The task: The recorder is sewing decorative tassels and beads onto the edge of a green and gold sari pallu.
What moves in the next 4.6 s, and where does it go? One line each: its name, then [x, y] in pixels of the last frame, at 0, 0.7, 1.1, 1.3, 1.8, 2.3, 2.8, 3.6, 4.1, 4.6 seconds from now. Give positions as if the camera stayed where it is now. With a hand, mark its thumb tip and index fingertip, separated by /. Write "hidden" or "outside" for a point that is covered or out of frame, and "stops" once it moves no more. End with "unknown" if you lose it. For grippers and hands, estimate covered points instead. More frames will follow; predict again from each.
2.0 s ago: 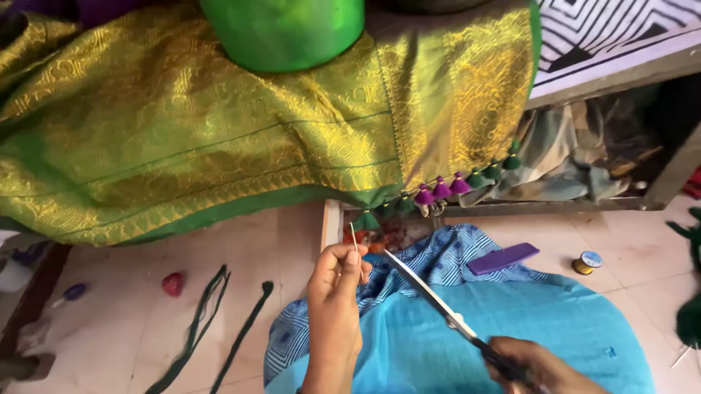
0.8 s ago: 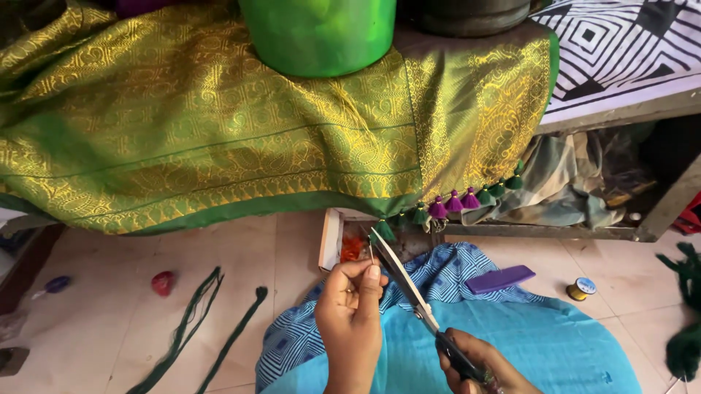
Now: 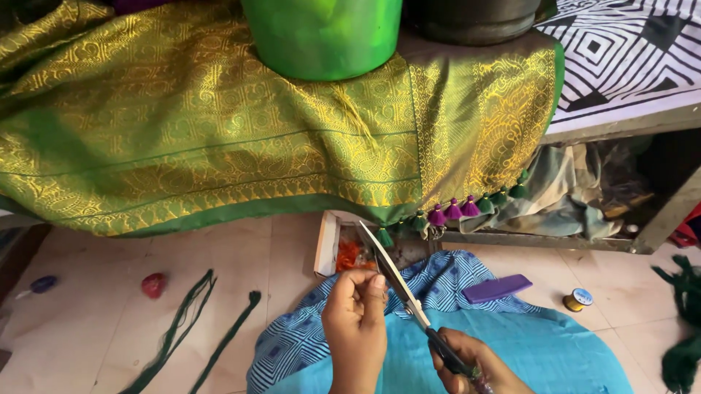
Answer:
black-handled scissors: [418, 313] [428, 315] [467, 388] [462, 370] stops
black stone mortar: [476, 20] [476, 20] [476, 20] [476, 20] [476, 20] [476, 20] [476, 20] outside outside outside
green and gold sari: [290, 140] [290, 140] [290, 140] [290, 140] [290, 140] [290, 140] [290, 140] [292, 136] [268, 104] [269, 104]
left hand: [381, 279]/[379, 279] [373, 278]/[372, 282] [385, 281]/[384, 285] [395, 283]/[393, 286] [400, 293]/[393, 295] [339, 274]/[351, 238] [246, 262]/[255, 255] [110, 37]/[91, 31] [114, 5]/outside outside/[106, 23]
right hand: [440, 382]/[440, 368] [447, 380]/[454, 368] outside [516, 390]/[501, 378] [424, 267]/[422, 262] [474, 291]/[458, 275] [672, 360]/[681, 369] outside unknown

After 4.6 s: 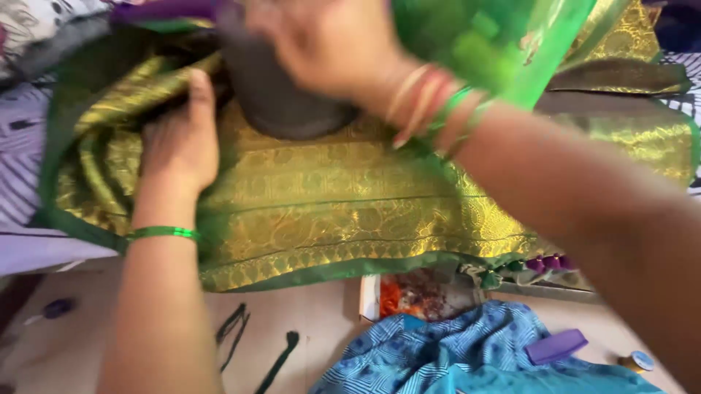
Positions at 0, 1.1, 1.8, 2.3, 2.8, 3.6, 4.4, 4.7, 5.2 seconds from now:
black-handled scissors: outside outside outside outside outside [695, 375] [665, 340] [663, 357] outside
black stone mortar: [290, 74] [300, 106] [352, 138] stops
green and gold sari: [367, 186] [393, 217] [422, 228] [425, 226] [411, 213] [411, 213] [411, 213] [411, 213] [417, 221]
green plastic bucket: [493, 49] [457, 80] [516, 142] stops
left hand: [204, 83]/[212, 107] [247, 112]/[249, 87] [477, 345]/[484, 342] [554, 288]/[551, 302] [560, 346]/[529, 306] [542, 304]/[552, 305] [539, 311]/[550, 312] [518, 324]/[515, 321] [543, 288]/[541, 288]
right hand: [273, 14]/[297, 24] [672, 65]/[677, 53] outside outside outside outside outside outside outside

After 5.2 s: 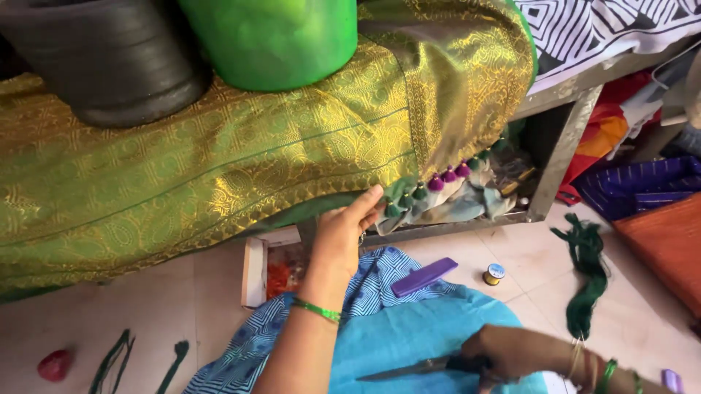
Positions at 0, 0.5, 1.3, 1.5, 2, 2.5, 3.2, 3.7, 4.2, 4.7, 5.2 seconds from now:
black-handled scissors: [436, 364] [433, 362] [432, 361] [433, 361] [425, 382] [419, 380] [426, 393] [426, 393] [426, 393] hidden hidden
green and gold sari: [257, 159] [252, 157] [246, 154] [252, 155] [270, 153] [270, 153] [270, 153] [270, 153] [270, 153] [279, 165] [286, 166]
purple thread bunch with needle: hidden hidden hidden hidden outside outside outside [470, 294] [449, 292] [415, 268] [421, 250]
left hand: [373, 194]/[379, 197] [375, 194]/[378, 204] [344, 178]/[371, 177] [366, 180]/[391, 185] [390, 307]/[397, 313] outside [395, 393]/[386, 381] [391, 362]/[382, 358] [406, 320]/[414, 314] [389, 209]/[399, 212] [401, 217]/[394, 201]
right hand: [484, 393]/[481, 376] [477, 386]/[464, 365] outside/[463, 363] [468, 393]/[462, 363] outside/[466, 386] [453, 380]/[442, 356] [401, 390]/[390, 381] [538, 241]/[531, 239] [521, 234]/[513, 234] [423, 234]/[419, 238] [426, 229]/[414, 231]

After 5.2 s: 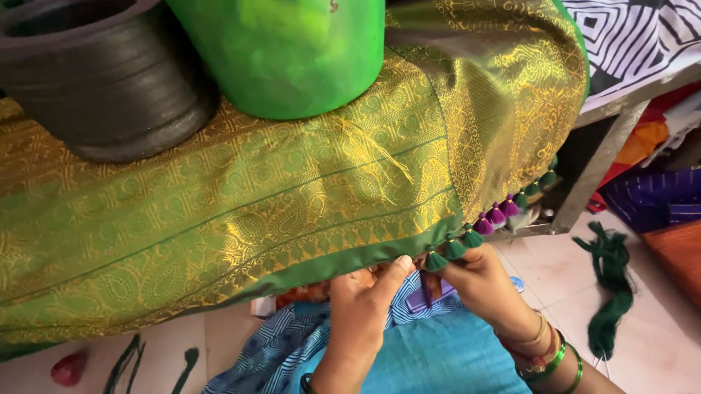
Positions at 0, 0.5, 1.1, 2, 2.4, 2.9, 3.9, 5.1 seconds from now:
purple thread bunch with needle: [428, 289] [421, 279] [416, 273] [407, 264] [406, 265] [404, 264] [405, 262] [464, 213]
left hand: [407, 261]/[399, 241] [409, 261]/[412, 249] [397, 248]/[401, 277] [398, 242]/[422, 247] [395, 245]/[420, 257] [393, 240]/[416, 251] [392, 232]/[414, 235] [398, 259]/[393, 260]
right hand: [434, 265]/[420, 267] [424, 263]/[417, 260] [443, 268]/[449, 257] [433, 224]/[435, 224] [435, 214]/[437, 215] [436, 213]/[439, 214] [431, 209]/[434, 211] [591, 126]/[593, 129]

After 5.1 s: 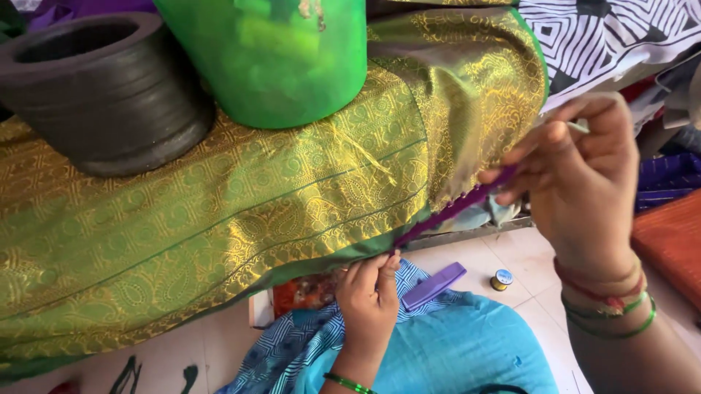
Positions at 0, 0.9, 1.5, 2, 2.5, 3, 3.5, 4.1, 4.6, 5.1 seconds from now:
green and gold sari: [268, 199] [262, 202] [285, 197] [276, 208] [275, 197] stops
purple thread bunch with needle: [455, 208] [393, 263] [415, 276] [386, 272] [380, 261] [394, 260] [400, 268] [397, 259] [400, 263] [402, 266]
purple comb: [434, 286] [434, 286] [434, 286] [413, 303] [444, 268] [532, 253] [468, 289] [448, 277] [455, 294] [448, 372]
left hand: [395, 258]/[390, 259] [389, 251]/[404, 251] [388, 247]/[388, 265] [388, 242]/[394, 240] [381, 233]/[387, 235] [392, 229]/[406, 237] [398, 233]/[410, 243] [399, 233]/[410, 248] [398, 233]/[410, 244] [401, 260]/[414, 262]
right hand: [560, 122]/[562, 125] [439, 315]/[417, 321] [405, 242]/[403, 259] [427, 296]/[417, 284] [453, 275]/[449, 267] [567, 291]/[566, 266] [493, 274]/[455, 268] [492, 256]/[451, 244] [491, 285]/[459, 265] [436, 286]/[421, 271]

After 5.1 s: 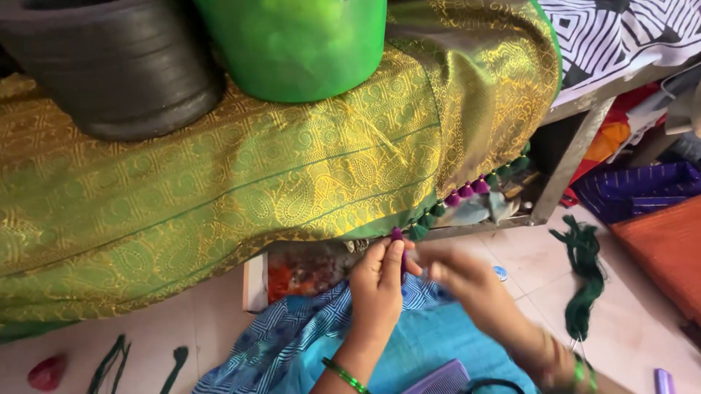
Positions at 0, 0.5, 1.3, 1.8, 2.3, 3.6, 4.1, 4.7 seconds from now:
green and gold sari: [274, 175] [278, 173] [282, 172] [283, 172] [283, 172] [281, 169] [284, 163] [283, 153]
purple thread bunch with needle: [400, 250] [398, 257] [431, 250] [399, 243] [411, 256] [418, 239] hidden hidden
left hand: [399, 244]/[412, 247] [392, 228]/[394, 230] [394, 241]/[402, 223] [395, 234]/[409, 235] [393, 240]/[397, 234] [400, 220]/[407, 222] [402, 212]/[402, 215] [402, 212]/[405, 212]
right hand: [433, 271]/[419, 256] [405, 235]/[392, 242] [444, 244]/[436, 269] [403, 275]/[389, 284] [414, 218]/[407, 210] [438, 240]/[433, 246] unknown

